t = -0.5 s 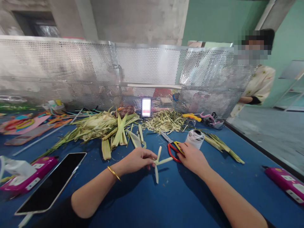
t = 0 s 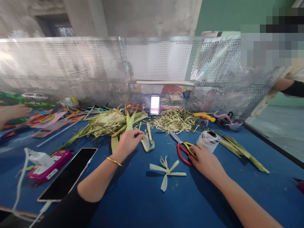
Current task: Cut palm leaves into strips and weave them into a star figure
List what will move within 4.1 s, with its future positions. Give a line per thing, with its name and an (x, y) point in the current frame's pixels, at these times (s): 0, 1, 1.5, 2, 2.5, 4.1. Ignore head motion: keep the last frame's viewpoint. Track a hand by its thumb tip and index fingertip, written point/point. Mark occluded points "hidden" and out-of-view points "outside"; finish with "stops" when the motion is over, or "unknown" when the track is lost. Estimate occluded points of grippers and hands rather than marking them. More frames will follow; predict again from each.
narrow pale leaf strip: (149, 131) (149, 131) (149, 131) (148, 125) (173, 124) hidden
wide pale tapered leaf piece: (145, 143) (146, 137) (146, 142) (142, 141) (142, 141) hidden
left hand: (142, 135)/(145, 137) (146, 136)/(145, 141) (150, 131)/(151, 133) (148, 128)/(146, 131) (174, 127)/(171, 131) unknown
right hand: (191, 155)/(190, 152) (190, 155)/(189, 151) (191, 156)/(189, 153) (190, 156)/(188, 152) (190, 144)/(188, 144) (248, 149)/(243, 150)

